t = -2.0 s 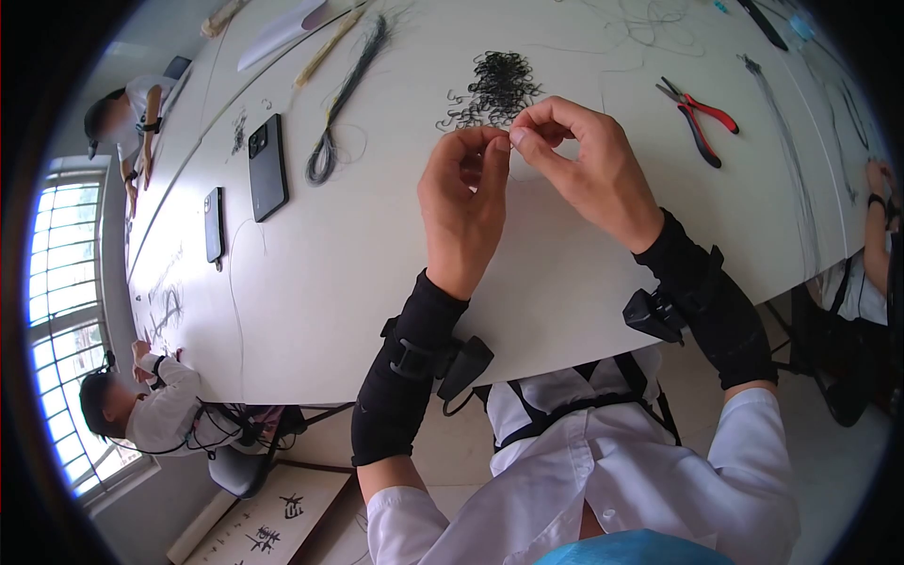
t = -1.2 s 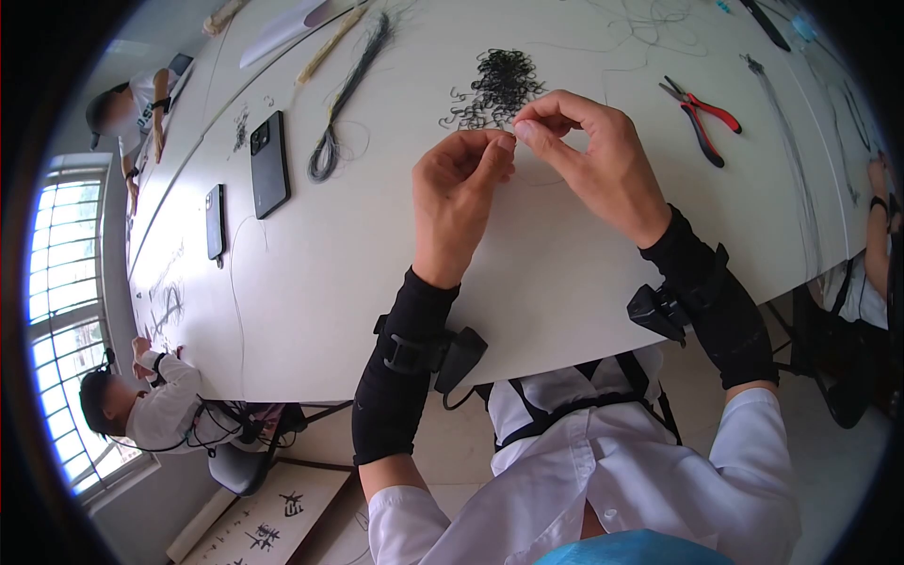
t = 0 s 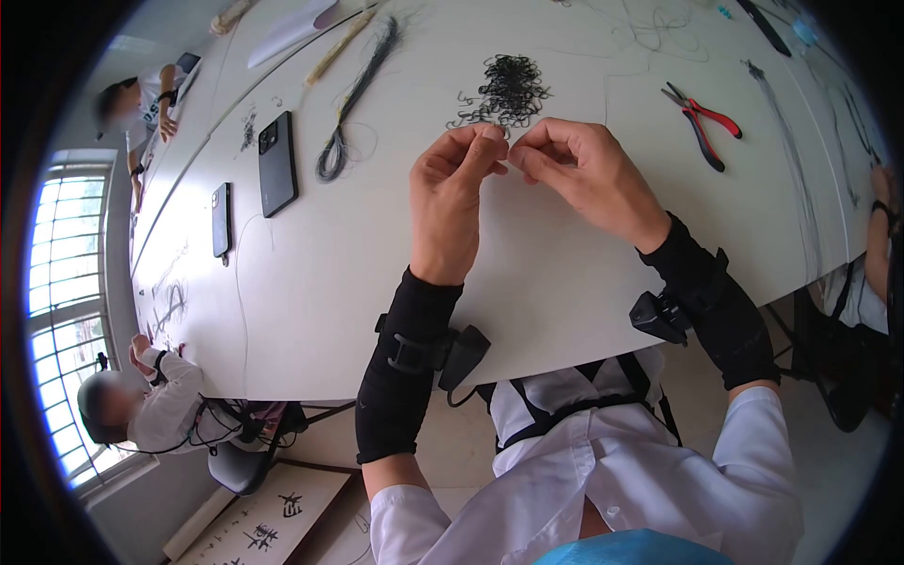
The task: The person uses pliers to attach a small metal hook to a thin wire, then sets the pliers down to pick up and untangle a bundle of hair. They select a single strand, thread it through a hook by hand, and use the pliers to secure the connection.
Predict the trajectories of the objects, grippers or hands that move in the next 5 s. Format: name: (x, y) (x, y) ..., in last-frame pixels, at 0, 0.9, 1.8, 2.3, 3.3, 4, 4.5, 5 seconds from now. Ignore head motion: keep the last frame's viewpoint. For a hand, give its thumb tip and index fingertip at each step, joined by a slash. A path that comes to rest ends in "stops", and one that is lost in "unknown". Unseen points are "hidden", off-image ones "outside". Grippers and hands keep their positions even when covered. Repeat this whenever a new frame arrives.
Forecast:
small metal hook: (506, 137) hidden hidden (474, 79) (474, 80) (477, 67) stops
thin wire strand: (508, 145) (423, 221) (534, 96) (481, 84) (550, 190) (549, 189) (548, 192) (553, 186)
left hand: (488, 133)/(502, 135) (381, 205)/(384, 209) (503, 114)/(507, 99) (464, 98)/(460, 85) (468, 95)/(457, 83) (464, 84)/(458, 66) (458, 77)/(455, 65) (464, 73)/(466, 54)
right hand: (519, 156)/(521, 161) (675, 59)/(645, 50) (551, 74)/(536, 98) (480, 59)/(480, 84) (496, 82)/(500, 80) (481, 75)/(493, 82) (482, 67)/(490, 71) (488, 65)/(496, 74)

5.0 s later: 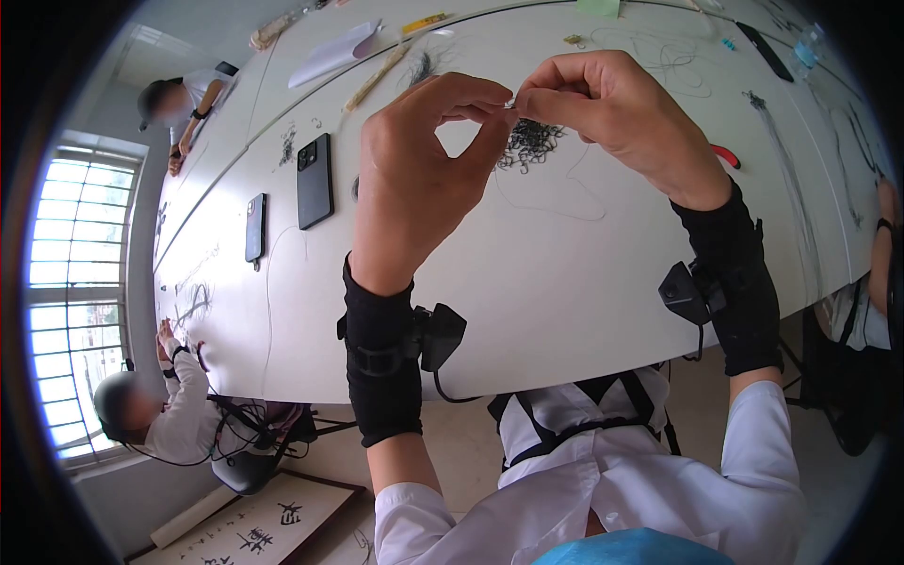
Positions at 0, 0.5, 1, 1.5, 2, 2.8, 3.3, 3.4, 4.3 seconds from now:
small metal hook: (511, 105) (507, 101) (477, 83) (496, 93) (464, 79) (495, 91) (467, 68) (466, 69) (479, 77)
thin wire strand: (573, 215) (572, 215) (484, 86) (498, 87) (475, 78) (498, 88) (481, 179) (474, 175) (481, 172)
left hand: (502, 114)/(504, 98) (497, 116)/(494, 105) (473, 96)/(467, 87) (489, 109)/(483, 100) (458, 89)/(453, 84) (484, 102)/(481, 90) (455, 80)/(450, 71) (457, 83)/(448, 73) (468, 87)/(463, 79)
right hand: (522, 109)/(528, 115) (521, 93)/(521, 103) (497, 105)/(505, 97) (507, 82)/(501, 85) (497, 90)/(501, 84) (505, 79)/(502, 91) (483, 96)/(489, 89) (494, 97)/(490, 88) (497, 100)/(497, 89)

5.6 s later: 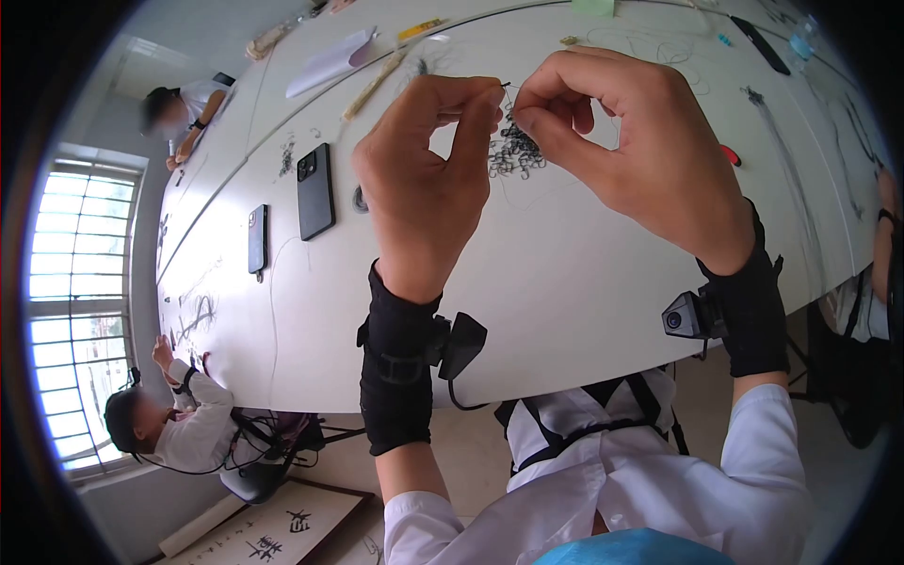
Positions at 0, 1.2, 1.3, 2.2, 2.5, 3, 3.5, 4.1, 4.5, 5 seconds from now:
small metal hook: (504, 85) (511, 82) (510, 84) (523, 103) (494, 91) (504, 97) (504, 96) (513, 100) (485, 75) (505, 78)
thin wire strand: (508, 191) (537, 223) (541, 222) (521, 91) (526, 229) (522, 225) (516, 216) (516, 200) (503, 206) (569, 200)
left hand: (493, 100)/(487, 95) (503, 105)/(491, 91) (503, 105)/(490, 89) (515, 120)/(507, 106) (485, 109)/(477, 96) (497, 117)/(486, 103) (497, 116)/(486, 103) (508, 114)/(501, 103) (480, 91)/(473, 89) (481, 97)/(496, 89)
right hand: (531, 120)/(536, 113) (522, 76)/(517, 94) (522, 78)/(517, 97) (526, 78)/(529, 75) (520, 116)/(528, 114) (531, 127)/(534, 121) (530, 118)/(533, 113) (524, 114)/(517, 118) (517, 97)/(487, 109) (518, 87)/(517, 102)

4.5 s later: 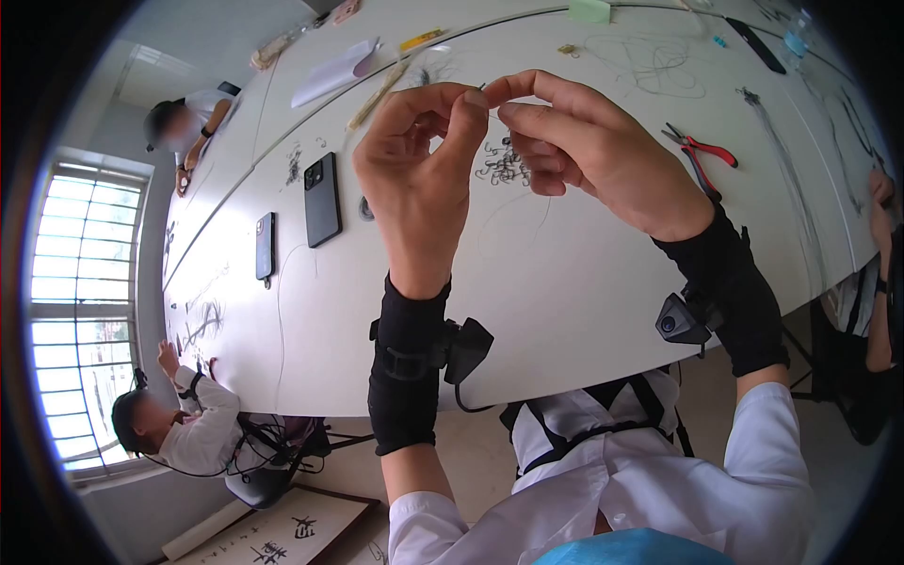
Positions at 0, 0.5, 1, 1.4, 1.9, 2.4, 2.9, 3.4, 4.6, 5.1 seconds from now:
red and black pliers: (696, 151) (696, 151) (696, 151) (696, 151) (690, 151) (651, 119) (554, 128) (726, 32) (561, 57) (505, 52)
small metal hook: (482, 86) (500, 89) (494, 100) (473, 94) (463, 88) (488, 93) (485, 93) (485, 101) (476, 94) (489, 97)
thin wire strand: (500, 209) (563, 203) (571, 204) (497, 110) (483, 111) (499, 114) (495, 110) (583, 77) (560, 174) (499, 97)
left hand: (476, 101)/(470, 100) (478, 107)/(492, 99) (475, 104)/(490, 105) (457, 99)/(475, 103) (451, 95)/(472, 101) (477, 98)/(490, 109) (470, 95)/(492, 109) (473, 105)/(489, 115) (453, 95)/(477, 105) (463, 100)/(490, 107)
right hand: (510, 107)/(484, 118) (512, 97)/(512, 110) (506, 115)/(506, 125) (530, 149)/(534, 139) (699, 172)/(705, 139) (658, 128)/(661, 124) (555, 144)/(579, 113) (730, 44)/(718, 55) (555, 87)/(550, 83) (505, 75)/(523, 91)

